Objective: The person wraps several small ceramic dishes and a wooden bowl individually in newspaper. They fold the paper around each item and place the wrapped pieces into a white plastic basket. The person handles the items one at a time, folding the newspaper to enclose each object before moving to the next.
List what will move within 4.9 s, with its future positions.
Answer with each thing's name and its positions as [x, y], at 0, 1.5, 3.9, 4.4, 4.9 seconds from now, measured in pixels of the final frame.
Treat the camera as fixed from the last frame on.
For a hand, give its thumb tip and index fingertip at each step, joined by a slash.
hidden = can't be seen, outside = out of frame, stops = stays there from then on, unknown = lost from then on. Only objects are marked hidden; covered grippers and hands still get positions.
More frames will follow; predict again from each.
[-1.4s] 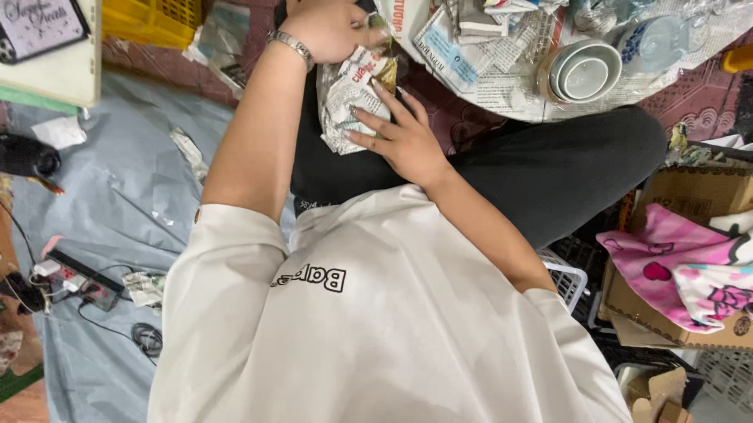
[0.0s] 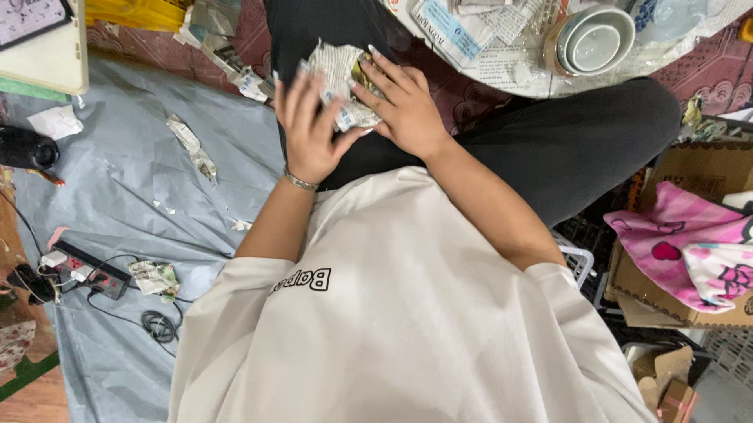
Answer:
cream ceramic lid with knob: hidden [427, 99] [434, 103] [431, 105] [446, 114]
small crumpled newspaper piece: [341, 86] [428, 97] [428, 109] [425, 110] [445, 109]
left hand: [364, 130]/[337, 92] [426, 60]/[427, 58] [442, 45]/[458, 55] [441, 58]/[450, 64] [459, 89]/[464, 74]
right hand: [367, 122]/[353, 86] [456, 58]/[441, 65] [445, 62]/[434, 42] [451, 67]/[443, 40] [484, 51]/[446, 54]

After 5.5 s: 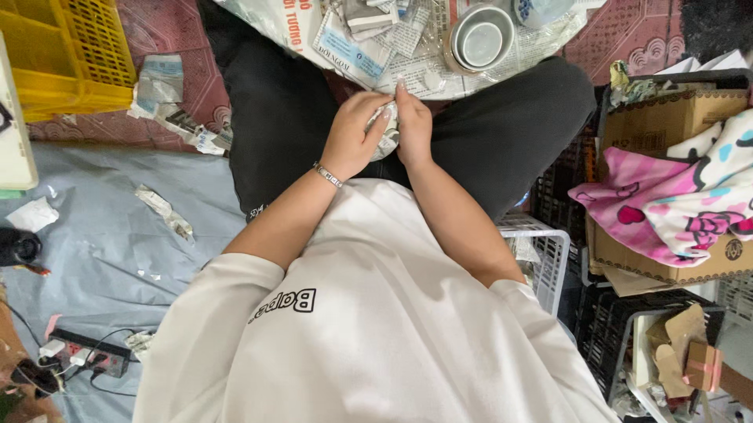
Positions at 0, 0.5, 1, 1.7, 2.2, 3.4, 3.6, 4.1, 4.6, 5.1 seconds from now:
cream ceramic lid with knob: [385, 132] [386, 127] [384, 130] [376, 28] outside [368, 43] [345, 48] [339, 27] [341, 25] [408, 8]
small crumpled newspaper piece: [384, 129] [382, 124] [384, 128] [378, 22] outside [343, 40] [316, 32] [309, 31] [298, 2] outside
left hand: [387, 111]/[389, 95] [371, 92]/[392, 98] [386, 109]/[374, 115] outside outside [313, 6]/[336, 22] outside/[318, 13] outside/[316, 12] outside outside
right hand: [399, 68]/[379, 81] [401, 73]/[401, 102] [406, 84]/[401, 108] [389, 38]/[404, 13] outside [433, 23]/[413, 33] [386, 35]/[393, 27] [336, 47]/[349, 19] [351, 51]/[356, 32] [426, 35]/[421, 25]

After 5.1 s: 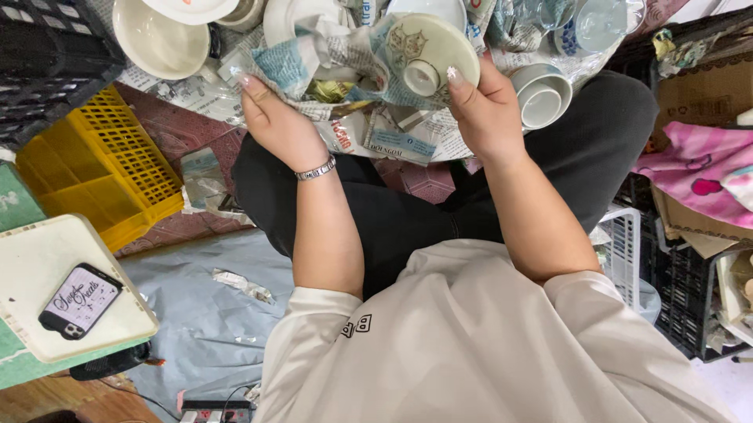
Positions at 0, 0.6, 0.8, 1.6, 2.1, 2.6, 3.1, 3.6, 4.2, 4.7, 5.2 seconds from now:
cream ceramic lid with knob: [431, 59] [433, 70] [443, 48] [429, 29] [419, 24] stops
small crumpled newspaper piece: [324, 59] [368, 69] [262, 60] [354, 96] [372, 112] [425, 189] hidden hidden hidden hidden hidden
left hand: [246, 81]/[275, 73] [384, 91]/[344, 45] [275, 74]/[259, 55] [319, 78]/[332, 94] [345, 96]/[344, 70] [455, 192]/[471, 168] [447, 196]/[465, 192] [352, 152]/[376, 148] [396, 156]/[407, 157] [410, 155]/[417, 159] [377, 45]/[374, 41]
right hand: [456, 80]/[445, 67] [453, 95]/[440, 80] [444, 77]/[446, 62] [417, 80]/[402, 34] [362, 186]/[358, 143] [424, 210]/[419, 184] [629, 182]/[629, 196] [500, 254]/[507, 259] [494, 220]/[507, 220] [552, 211]/[561, 212] [505, 156]/[502, 120]

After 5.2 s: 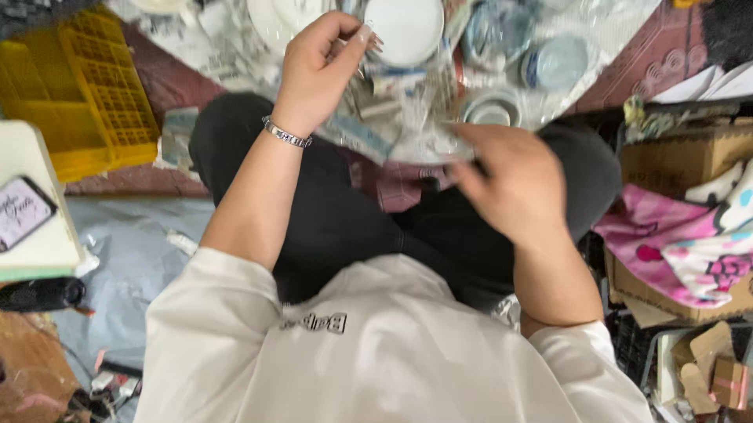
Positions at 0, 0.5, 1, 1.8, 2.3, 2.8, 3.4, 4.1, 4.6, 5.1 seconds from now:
large newspaper sheet with red headline: hidden [396, 1] [404, 13] [447, 87] [425, 78] [406, 139] [434, 114] [428, 117] [407, 131] [382, 146]
left hand: [364, 37]/[364, 34] [377, 38]/outside [367, 14]/[352, 2] [396, 143]/[398, 83] [382, 91]/[371, 43] [377, 98]/[383, 78] [423, 191]/[398, 55] [367, 106]/[356, 94] unknown
right hand: [460, 170]/[463, 135] [408, 131]/[403, 66] [398, 112]/[412, 65] [475, 115]/[463, 115] [460, 120]/[439, 104] [413, 132]/[441, 73] [453, 155]/[469, 140] [446, 129]/[441, 110] unknown

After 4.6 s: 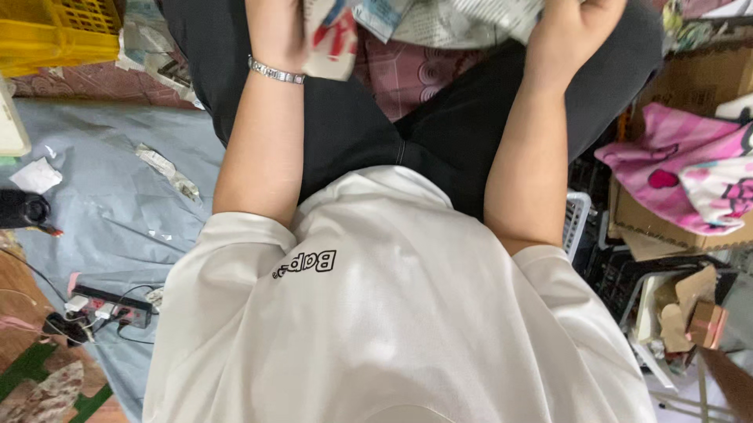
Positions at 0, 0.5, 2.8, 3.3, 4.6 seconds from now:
large newspaper sheet with red headline: [416, 6] [387, 18] hidden [296, 132] [298, 91]
brown wooden bowl: hidden hidden [305, 122] [396, 121] [368, 145]

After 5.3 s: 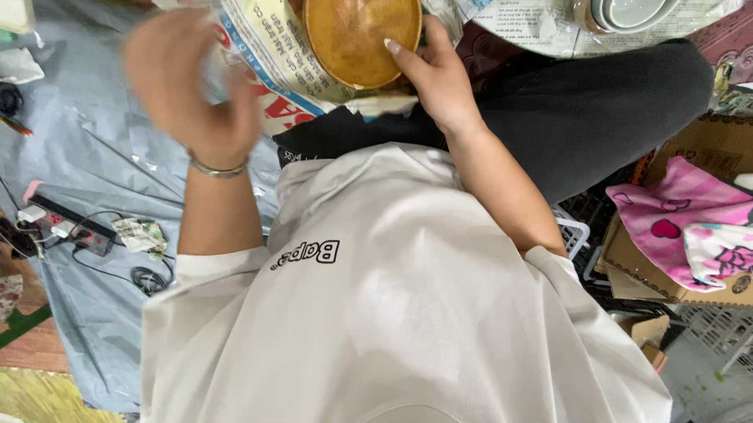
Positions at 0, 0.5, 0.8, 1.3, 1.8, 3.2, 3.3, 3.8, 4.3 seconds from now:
large newspaper sheet with red headline: [288, 65] [410, 76] [352, 100] outside outside outside outside outside [295, 19]
brown wooden bowl: [362, 33] [350, 43] [332, 33] [320, 26] [313, 23] [310, 22] [309, 23] [283, 43] [298, 27]
left hand: [236, 46]/[206, 21] [312, 8]/[296, 15] outside outside outside outside outside [279, 23]/outside [297, 20]/outside
right hand: [394, 49]/[397, 18] [459, 43]/[455, 57] [443, 46]/[455, 46] [411, 41]/[409, 49] [405, 36]/[400, 46] [416, 26]/[408, 30] [418, 27]/[408, 32] [455, 73]/[418, 67] [381, 139]/[355, 75]

